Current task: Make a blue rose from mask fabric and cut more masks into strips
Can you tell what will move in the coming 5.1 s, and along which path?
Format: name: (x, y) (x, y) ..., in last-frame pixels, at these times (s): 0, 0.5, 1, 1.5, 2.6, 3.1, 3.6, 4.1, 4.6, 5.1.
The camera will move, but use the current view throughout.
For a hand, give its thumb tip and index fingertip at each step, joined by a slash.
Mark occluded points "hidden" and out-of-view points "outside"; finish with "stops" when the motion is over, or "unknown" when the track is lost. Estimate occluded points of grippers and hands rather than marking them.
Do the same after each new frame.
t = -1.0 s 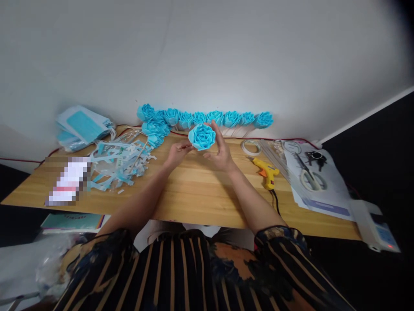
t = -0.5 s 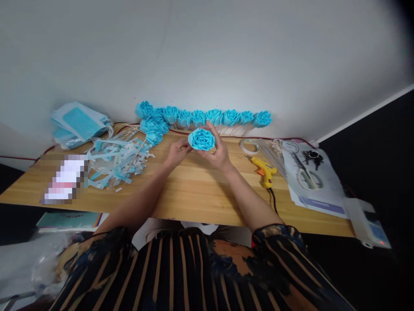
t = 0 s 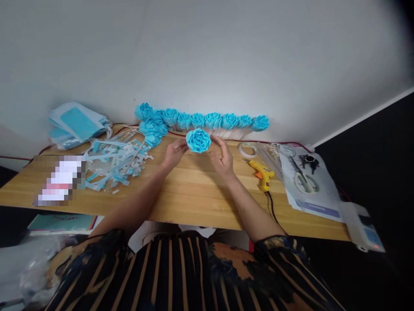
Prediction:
blue fabric rose on a stick: (199, 141) (200, 142) (200, 143) (202, 146) (209, 145) (214, 131) (221, 144) (204, 154) (197, 145) (202, 153)
left hand: (190, 146)/(191, 145) (191, 147)/(191, 147) (192, 146)/(191, 149) (193, 148)/(192, 150) (194, 149)/(195, 150) (196, 147)/(200, 149) (200, 154)/(199, 160) (196, 156)/(198, 155) (195, 153)/(197, 149) (197, 156)/(198, 154)
right hand: (210, 153)/(211, 137) (208, 151)/(210, 150) (211, 151)/(210, 151) (198, 169)/(217, 130) (198, 160)/(208, 138) (215, 149)/(227, 126) (216, 147)/(229, 124) (194, 170)/(215, 127) (195, 171)/(215, 128) (190, 170)/(201, 141)

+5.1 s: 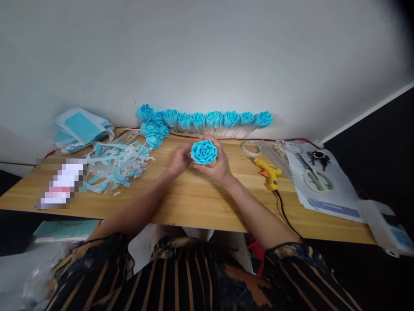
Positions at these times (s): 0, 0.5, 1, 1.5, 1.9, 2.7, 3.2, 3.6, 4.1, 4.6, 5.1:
blue fabric rose on a stick: (204, 152) (201, 150) (204, 156) (204, 147) (203, 145) (203, 144) (205, 146) (207, 151) (210, 149) (210, 148) (213, 142)
left hand: (198, 156)/(199, 154) (196, 155)/(198, 150) (201, 159)/(199, 158) (193, 147)/(196, 148) (190, 145)/(193, 145) (190, 146)/(194, 145) (195, 151)/(199, 150) (199, 155)/(201, 152) (197, 153)/(199, 149) stops
right hand: (191, 169)/(201, 139) (196, 173)/(212, 127) (193, 166)/(199, 145) (221, 149)/(215, 129) (216, 142)/(213, 136) (222, 140)/(218, 133) (202, 167)/(219, 123) (196, 164)/(204, 140) (200, 159)/(208, 139) (201, 157)/(209, 139) (203, 162)/(220, 123)

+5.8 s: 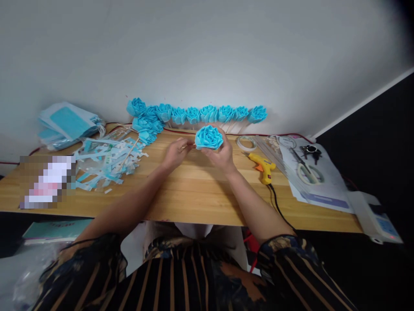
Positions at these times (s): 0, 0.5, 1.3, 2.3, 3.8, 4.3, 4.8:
blue fabric rose on a stick: (209, 137) (208, 137) (205, 137) (202, 137) (201, 133) (203, 137) (196, 131)
left hand: (193, 145)/(195, 146) (192, 144)/(193, 145) (191, 144)/(191, 144) (190, 144)/(191, 143) (190, 142)/(190, 141) (191, 142)/(191, 142) (187, 139)/(189, 138)
right hand: (199, 150)/(207, 126) (200, 153)/(207, 123) (198, 152)/(206, 124) (198, 150)/(204, 123) (197, 155)/(207, 117) (201, 148)/(208, 120) (210, 140)/(207, 127)

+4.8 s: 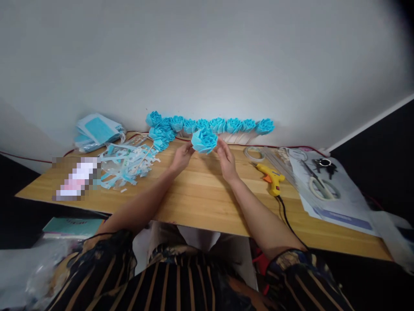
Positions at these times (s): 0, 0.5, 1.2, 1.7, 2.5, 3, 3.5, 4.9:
blue fabric rose on a stick: (204, 141) (198, 130) (135, 99) (145, 110) (114, 100) (94, 89) (121, 96) (147, 129)
left hand: (196, 148)/(198, 146) (193, 144)/(195, 145) (140, 120)/(138, 122) (142, 129)/(144, 127) (129, 118)/(126, 121) (120, 110)/(119, 112) (134, 113)/(134, 115) (138, 133)/(140, 134)
right hand: (218, 149)/(215, 137) (206, 155)/(206, 142) (202, 159)/(199, 155) stops

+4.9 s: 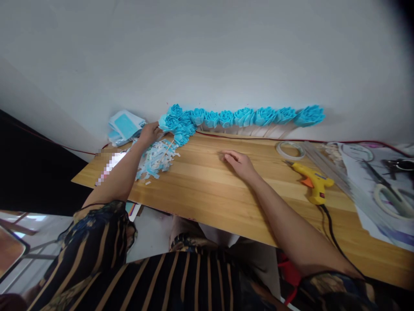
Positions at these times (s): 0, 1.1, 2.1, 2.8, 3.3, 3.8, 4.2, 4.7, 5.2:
blue fabric rose on a stick: (168, 124) (168, 95) stops
thin wooden stick: (170, 148) (170, 148) (170, 148) (170, 148) (168, 148) (153, 131) (164, 140) (245, 162) (386, 187)
left hand: (160, 128)/(162, 129) (165, 115)/(168, 114) (160, 117)/(161, 110) (150, 139)/(152, 135) (172, 151)/(172, 144) (157, 137)/(159, 135) (173, 144)/(176, 143) (192, 163)/(190, 160) (178, 177)/(178, 177)
right hand: (226, 155)/(221, 153) (226, 155)/(221, 153) (226, 154)/(220, 153) (229, 156)/(220, 154) (227, 157)/(219, 154) (226, 157)/(219, 155) (213, 158)/(205, 153) (268, 178)/(256, 178) (397, 206)/(389, 201)

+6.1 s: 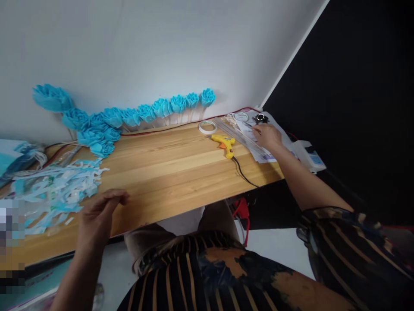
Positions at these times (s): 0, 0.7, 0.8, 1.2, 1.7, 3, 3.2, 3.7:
thin white tape roll: (241, 117) (238, 102) (235, 98) (171, 144) (155, 175) (240, 114) (223, 122) (231, 115)
right hand: (254, 131)/(251, 128) (241, 109)/(238, 109) (240, 105)/(237, 105) (189, 142)/(185, 138) (175, 161)/(168, 162) (239, 114)/(237, 111) (230, 122)/(224, 114) unknown

